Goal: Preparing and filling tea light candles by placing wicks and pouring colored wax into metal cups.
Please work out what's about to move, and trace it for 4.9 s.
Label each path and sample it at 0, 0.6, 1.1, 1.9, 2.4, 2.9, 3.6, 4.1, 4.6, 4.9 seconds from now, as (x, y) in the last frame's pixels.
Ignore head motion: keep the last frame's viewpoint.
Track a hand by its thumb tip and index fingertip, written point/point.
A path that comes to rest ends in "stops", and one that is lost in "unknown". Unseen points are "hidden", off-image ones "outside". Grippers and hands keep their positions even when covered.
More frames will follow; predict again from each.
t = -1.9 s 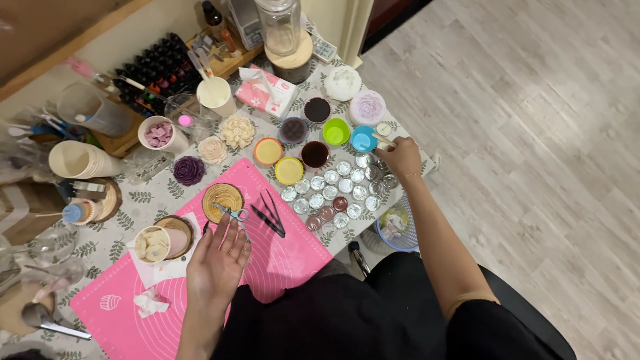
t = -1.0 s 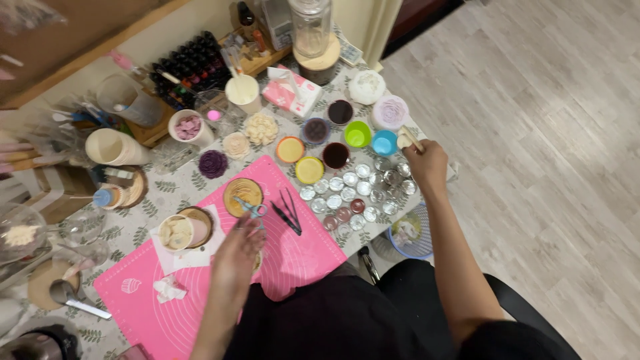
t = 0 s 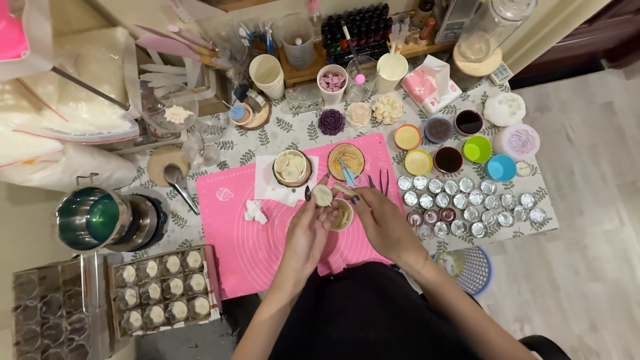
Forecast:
wooden stick: (345, 190) (333, 207) (338, 211) (339, 212) (337, 212) (337, 214) (341, 209) (349, 211) (341, 213) (342, 205)
metal tea light cup: (321, 195) (319, 200) (327, 207) (326, 211) (323, 211) (324, 212) (328, 211) (322, 210) stops
left hand: (310, 199)/(326, 192) (311, 199)/(326, 190) (320, 202)/(328, 192) (318, 206)/(334, 204) (317, 207)/(331, 203) (316, 210)/(331, 215) (327, 217)/(331, 199) (321, 214)/(322, 195) (309, 208)/(322, 203) (313, 209)/(326, 210)
right hand: (354, 204)/(351, 195) (346, 216)/(347, 211) (345, 220)/(348, 221) (350, 218)/(345, 215) (346, 217)/(340, 214) (345, 220)/(341, 215) (352, 214)/(350, 209) (361, 217)/(356, 204) (354, 220)/(350, 210) (342, 221)/(336, 208)

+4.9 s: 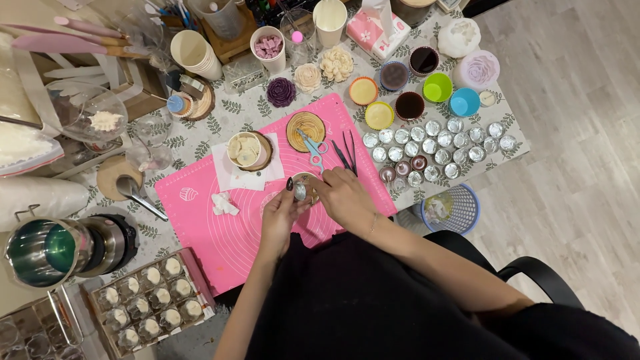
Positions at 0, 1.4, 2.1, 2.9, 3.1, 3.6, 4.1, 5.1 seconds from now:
wooden stick: (316, 178) (356, 175) (513, 115) (511, 92) (526, 82) (350, 140) (309, 184) (304, 184)
metal tea light cup: (299, 192) (303, 183) (507, 125) (481, 122) (475, 121) stops
metal tea light cup: (487, 98) (487, 98) (487, 98) (495, 105) (497, 97) (326, 158) (292, 179) (291, 181)
left hand: (288, 188)/(303, 187) (290, 181)/(304, 172) (332, 163)/(343, 150) (329, 167)/(328, 152) (347, 169)/(339, 140) (315, 165)/(330, 159) (278, 184)/(292, 175) (283, 188)/(282, 170)
right hand: (320, 194)/(311, 182) (365, 191)/(359, 175) (495, 125)/(510, 119) (502, 103)/(504, 104) (511, 93)/(515, 96) (352, 155)/(355, 138) (318, 195)/(316, 185) (309, 191)/(312, 192)

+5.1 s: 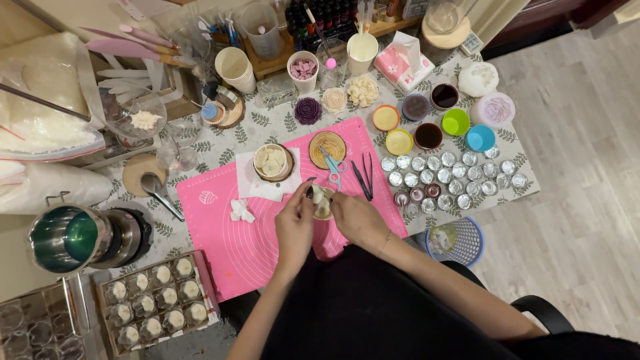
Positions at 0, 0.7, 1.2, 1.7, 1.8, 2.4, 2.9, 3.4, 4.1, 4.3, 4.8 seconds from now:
wooden stick: (328, 198) (327, 196) (327, 194) (331, 195) (330, 195) (334, 202) (342, 199) (326, 192) (329, 197) (344, 194) (342, 204)
metal tea light cup: (316, 194) (314, 195) (317, 197) (319, 200) (317, 202) (319, 205) (308, 204) (314, 201) (305, 203) (302, 203) (335, 209)
left hand: (310, 200)/(309, 183) (302, 195)/(317, 187) (305, 192)/(321, 188) (311, 194)/(326, 192) (310, 195)/(326, 193) (320, 210)/(322, 190) (299, 201)/(312, 193) (305, 198)/(316, 198) (301, 200)/(305, 191) (297, 197)/(304, 191) (324, 201)/(338, 203)
right hand: (333, 205)/(335, 206) (338, 210)/(337, 199) (337, 201)/(336, 203) (342, 201)/(335, 198) (341, 198)/(332, 196) (347, 208)/(341, 198) (356, 203)/(346, 194) (340, 205)/(331, 192) (345, 200)/(336, 189) (357, 199)/(348, 188) (344, 223)/(346, 192)

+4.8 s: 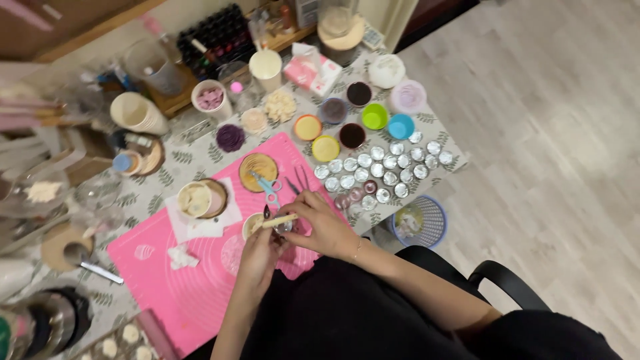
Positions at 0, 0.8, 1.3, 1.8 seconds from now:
wooden stick: (279, 221) (447, 123) (454, 124) (309, 203)
metal tea light cup: (283, 225) (442, 136) (430, 132) (430, 132)
left hand: (268, 221)/(284, 218) (281, 212)/(277, 200) (272, 211)/(264, 198) (259, 229)/(253, 222)
right hand: (286, 239)/(280, 209) (441, 134)/(449, 127) (452, 129)/(462, 123) (327, 205)/(324, 203)

